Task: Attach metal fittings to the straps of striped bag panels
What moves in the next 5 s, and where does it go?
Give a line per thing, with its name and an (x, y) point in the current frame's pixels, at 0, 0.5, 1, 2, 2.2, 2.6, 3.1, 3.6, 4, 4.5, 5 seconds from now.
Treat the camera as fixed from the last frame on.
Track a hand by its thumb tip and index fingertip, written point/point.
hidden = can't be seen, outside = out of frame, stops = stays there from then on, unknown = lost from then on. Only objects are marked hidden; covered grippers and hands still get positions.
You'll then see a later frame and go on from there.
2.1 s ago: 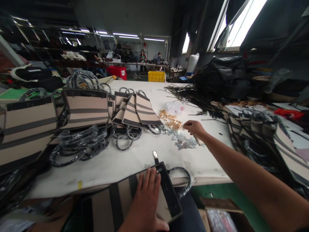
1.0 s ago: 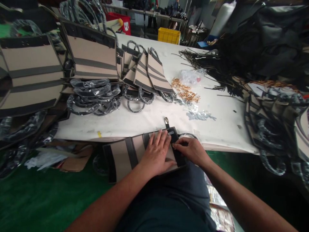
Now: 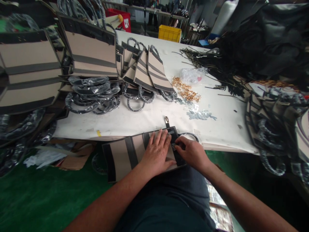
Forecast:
striped bag panel with handles: (144, 154) (143, 154) (144, 154) (145, 153) (145, 153) (147, 152) (147, 153) (146, 153) (147, 153) (150, 158) (150, 159)
wooden-handled hand tool: hidden hidden (190, 151) (182, 126) (184, 126) (185, 123) (182, 121) (182, 122) (174, 124) (176, 127) (166, 125)
left hand: (176, 162)/(171, 136) (175, 161)/(171, 136) (175, 160)/(171, 136) (175, 156)/(172, 135) (175, 154)/(172, 134) (174, 153)/(171, 133) (174, 151)/(172, 133) (174, 151)/(171, 133) (166, 139)/(167, 129) (167, 130)/(162, 133) unknown
right hand: (177, 146)/(175, 143) (177, 149)/(175, 144) (181, 130)/(182, 133) (187, 113)/(186, 121) (195, 109)/(194, 121) (201, 105)/(197, 116) (191, 104)/(190, 116) (195, 105)/(193, 115) (174, 113)/(175, 126) (178, 108)/(179, 124) (160, 116)/(167, 129)

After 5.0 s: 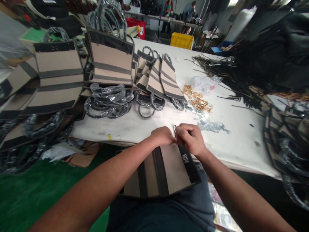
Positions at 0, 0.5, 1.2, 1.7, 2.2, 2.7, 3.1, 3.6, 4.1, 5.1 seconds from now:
wooden-handled hand tool: (179, 139) (181, 143) (186, 143) (190, 144) (193, 145) (199, 150) (202, 150) (192, 154) (186, 156) (210, 176)
right hand: (174, 129)/(180, 143) (188, 126)/(189, 142) (194, 123)/(195, 138) (191, 125)/(192, 139) (193, 124)/(194, 137) (206, 132)/(204, 144) (218, 133)/(215, 143) (201, 139)/(200, 152) (176, 149)/(183, 163) (235, 165)/(231, 183)

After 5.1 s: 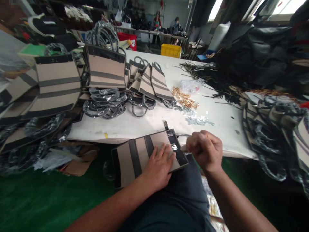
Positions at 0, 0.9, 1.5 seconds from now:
striped bag panel with handles: (150, 158) (162, 156) (203, 176)
wooden-handled hand tool: (186, 148) (216, 151) (246, 177)
right hand: (200, 135)/(201, 151) (221, 112)/(199, 124) (221, 113)/(197, 122)

